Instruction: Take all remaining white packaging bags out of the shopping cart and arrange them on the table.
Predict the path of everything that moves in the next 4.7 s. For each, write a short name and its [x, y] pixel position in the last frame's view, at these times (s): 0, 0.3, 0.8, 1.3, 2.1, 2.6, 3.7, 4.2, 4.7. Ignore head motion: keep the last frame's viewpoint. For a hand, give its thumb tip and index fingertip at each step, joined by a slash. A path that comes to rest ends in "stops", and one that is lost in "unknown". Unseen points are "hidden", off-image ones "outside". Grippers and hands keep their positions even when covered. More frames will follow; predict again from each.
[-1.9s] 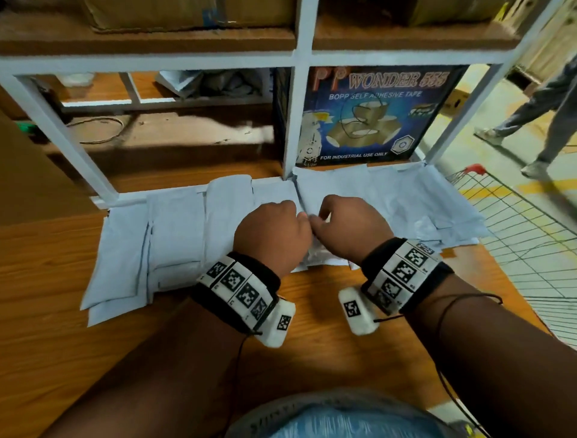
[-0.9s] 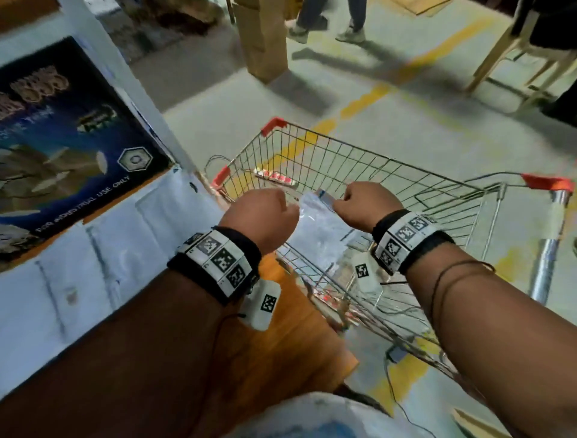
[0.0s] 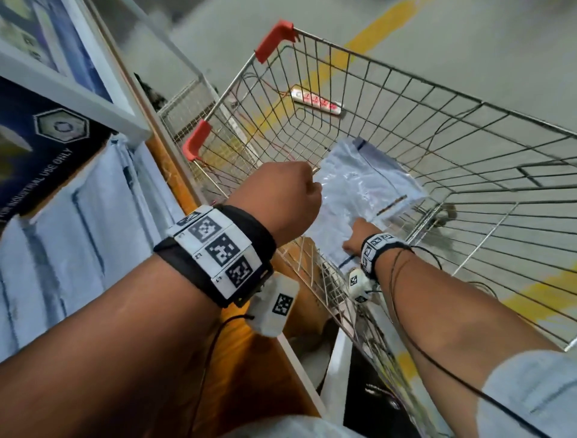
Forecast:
white packaging bag: [338, 217] [345, 202] [314, 165] [313, 168] [282, 157] outside outside outside outside
white packaging bag: hidden hidden [357, 177] [346, 191] [332, 153] outside outside outside outside
left hand: [314, 176]/[303, 195] [317, 185]/[303, 195] [322, 184]/[302, 146] [302, 193]/[303, 174] [292, 200]/[286, 178] [56, 349]/[86, 256] outside outside outside
right hand: [344, 244]/[354, 223] [357, 223]/[353, 222] [300, 206]/[286, 208] [357, 227]/[369, 207] [323, 194]/[330, 187] [64, 408]/[32, 382] outside outside outside

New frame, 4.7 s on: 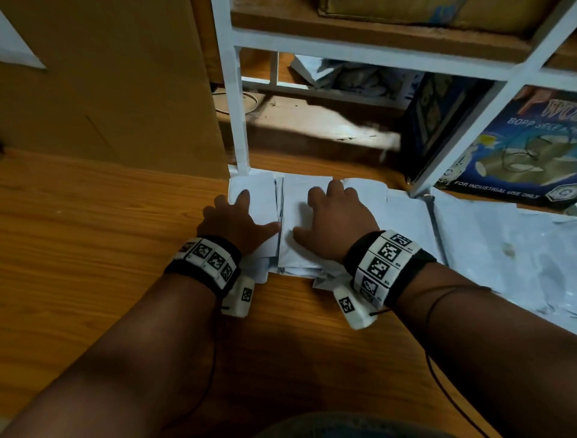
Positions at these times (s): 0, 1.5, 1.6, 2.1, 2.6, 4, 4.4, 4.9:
white packaging bag: [253, 215] [234, 215] stops
white packaging bag: [305, 221] [286, 213] stops
white packaging bag: hidden hidden hidden [571, 354] [571, 354] outside outside [570, 312]
left hand: [279, 224]/[245, 193] outside/[565, 274] outside outside outside outside outside outside
right hand: [292, 231]/[313, 202] outside outside outside outside outside outside outside

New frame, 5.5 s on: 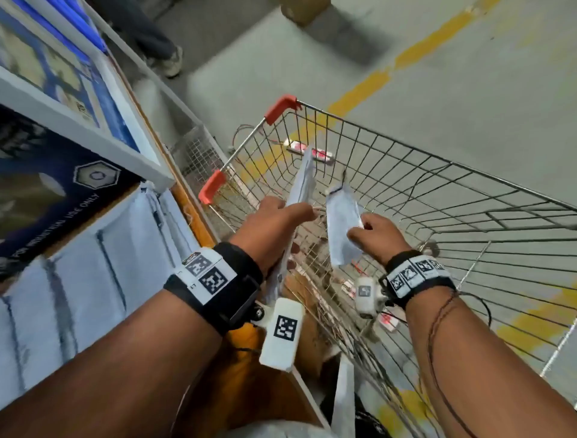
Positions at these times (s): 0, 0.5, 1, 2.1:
white packaging bag: [293, 219] [256, 221] [143, 277] [145, 263]
white packaging bag: [343, 224] [231, 270] outside [77, 310]
left hand: [320, 215]/[298, 215] [222, 271]/[224, 242] outside/[28, 338] [97, 356]/[96, 329]
right hand: [353, 232]/[356, 234] [246, 294]/[247, 266] [12, 396]/[41, 381] [103, 331]/[111, 290]

